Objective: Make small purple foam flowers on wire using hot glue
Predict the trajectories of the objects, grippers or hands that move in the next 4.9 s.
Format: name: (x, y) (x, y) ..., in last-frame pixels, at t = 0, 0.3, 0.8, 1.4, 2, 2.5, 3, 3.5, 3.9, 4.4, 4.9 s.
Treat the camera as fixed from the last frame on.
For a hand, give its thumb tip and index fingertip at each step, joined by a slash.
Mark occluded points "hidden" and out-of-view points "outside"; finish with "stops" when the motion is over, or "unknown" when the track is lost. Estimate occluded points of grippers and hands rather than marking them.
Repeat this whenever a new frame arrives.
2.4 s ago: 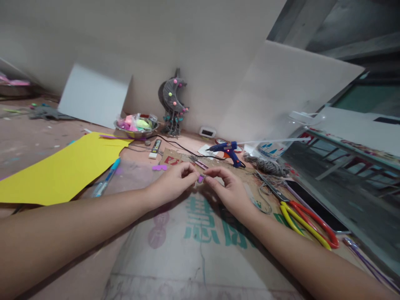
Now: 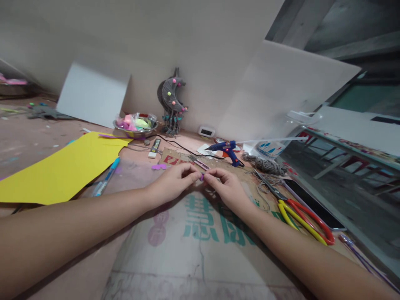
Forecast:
purple foam flower: (202, 177) (203, 175) (203, 175) (201, 178) (202, 177) (202, 177) (201, 178) (203, 181) (203, 183) (200, 175) (197, 170)
small metal thread snips: (199, 162) (199, 162) (199, 162) (199, 162) (199, 162) (199, 162) (199, 162) (199, 162) (207, 169) (225, 160) (237, 185)
thin gray wire: hidden hidden hidden hidden hidden hidden hidden (210, 188) (210, 190) (212, 178) (205, 180)
left hand: (201, 174)/(199, 180) (202, 176)/(200, 184) (203, 178)/(199, 185) (200, 175)/(198, 180) (200, 174)/(197, 180) (201, 174)/(198, 182) (200, 174)/(196, 183) (201, 177)/(198, 186) (201, 179)/(198, 187) (200, 171)/(194, 181) (197, 165)/(193, 175)
right hand: (204, 175)/(203, 179) (207, 173)/(205, 177) (207, 172)/(205, 177) (204, 175)/(203, 179) (206, 174)/(204, 176) (207, 172)/(205, 178) (206, 175)/(204, 174) (213, 167)/(207, 157) (210, 173)/(209, 170) (229, 167)/(217, 161) (236, 188)/(243, 155)

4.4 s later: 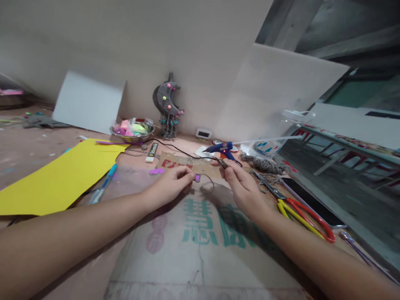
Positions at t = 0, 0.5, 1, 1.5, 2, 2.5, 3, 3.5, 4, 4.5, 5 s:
purple foam flower: (198, 178) (194, 173) (193, 173) (195, 179) (197, 181) (197, 182) (200, 185) (201, 191) (204, 185) (202, 187) (201, 190)
small metal thread snips: (220, 163) (232, 187) (200, 194) (208, 181) (208, 181) (207, 182) (210, 177) (209, 173) stops
left hand: (197, 174)/(192, 184) (194, 168)/(190, 178) (193, 169)/(190, 178) (195, 175)/(192, 182) (196, 178)/(192, 185) (196, 179)/(192, 186) (200, 181)/(196, 188) (200, 187)/(200, 196) (202, 183)/(201, 191) (201, 183)/(200, 188) (200, 185)/(197, 191)
right hand: (225, 169)/(214, 163) (232, 190)/(237, 157) (206, 200)/(197, 187) (214, 187)/(205, 176) (214, 187)/(205, 179) (214, 186)/(204, 181) (214, 180)/(210, 172) (207, 188)/(205, 188) stops

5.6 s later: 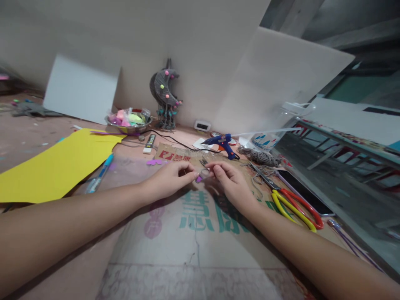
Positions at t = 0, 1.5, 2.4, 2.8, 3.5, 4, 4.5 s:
purple foam flower: (199, 178) (196, 172) (196, 174) (196, 173) (196, 172) stops
small metal thread snips: (206, 164) (207, 171) (205, 172) (210, 167) (205, 171) (205, 171) (208, 169)
left hand: (198, 174)/(197, 180) (196, 167)/(192, 174) (195, 169)/(193, 175) (196, 168)/(193, 175) stops
right hand: (213, 166)/(206, 168) (213, 174)/(205, 163) (211, 175)/(203, 167) (214, 172)/(206, 162) stops

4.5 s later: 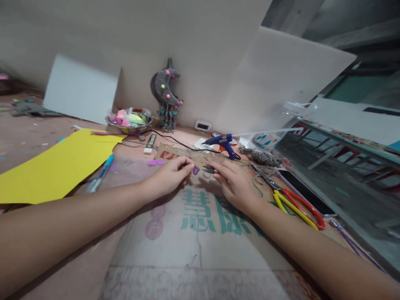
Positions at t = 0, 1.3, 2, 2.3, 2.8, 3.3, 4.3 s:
purple foam flower: (196, 170) (196, 172) (196, 172) (197, 172) (196, 171) (198, 176) (200, 181)
left hand: (197, 165)/(194, 172) (197, 167)/(193, 175) (196, 168)/(194, 175) (196, 168)/(194, 175) (196, 167)/(192, 175) (198, 171)/(196, 177) (201, 176)/(199, 181)
right hand: (215, 174)/(207, 164) (214, 174)/(206, 167) (213, 176)/(205, 167) (213, 175)/(205, 168) (218, 166)/(213, 154) (207, 179)/(207, 177) (204, 179)/(203, 183)

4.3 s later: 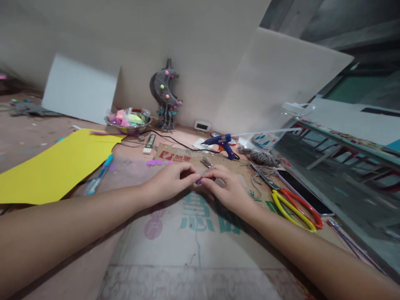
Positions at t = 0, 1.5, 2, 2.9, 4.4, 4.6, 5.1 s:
purple foam flower: (199, 181) (201, 180) (201, 180) (212, 192) (158, 183) stops
purple foam flower: (150, 163) (150, 163) (150, 163) (150, 163) hidden hidden (191, 166)
thin gray wire: hidden (206, 176) (207, 177) hidden (206, 174) (207, 172) (196, 177)
left hand: (200, 176)/(198, 181) (199, 178)/(198, 184) (199, 177)/(197, 183) (208, 186)/(204, 190) (154, 160)/(152, 159) (159, 157)/(157, 157) (187, 168)/(198, 159)
right hand: (203, 179)/(202, 183) (210, 170)/(206, 177) (210, 171)/(205, 172) (210, 167)/(206, 174) (209, 167)/(205, 174) (215, 163)/(210, 169) (207, 174)/(202, 168)

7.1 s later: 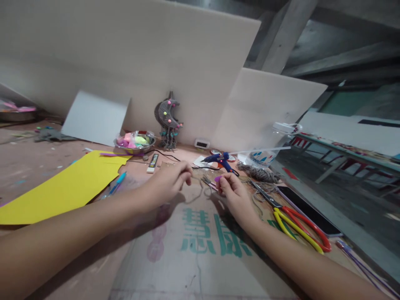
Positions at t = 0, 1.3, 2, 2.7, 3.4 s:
small metal thread snips: (210, 183) (213, 185) (215, 177) (231, 180) hidden
purple foam flower: (217, 180) (197, 195) (196, 197) (197, 196) (203, 209)
left hand: (188, 176)/(189, 181) (196, 190)/(193, 198) (196, 192)/(191, 198) (195, 191)/(192, 198) (199, 201)/(199, 208)
right hand: (220, 178)/(218, 182) (214, 187)/(209, 182) (226, 181)/(220, 181) (205, 190)/(210, 193) (205, 188)/(203, 188)

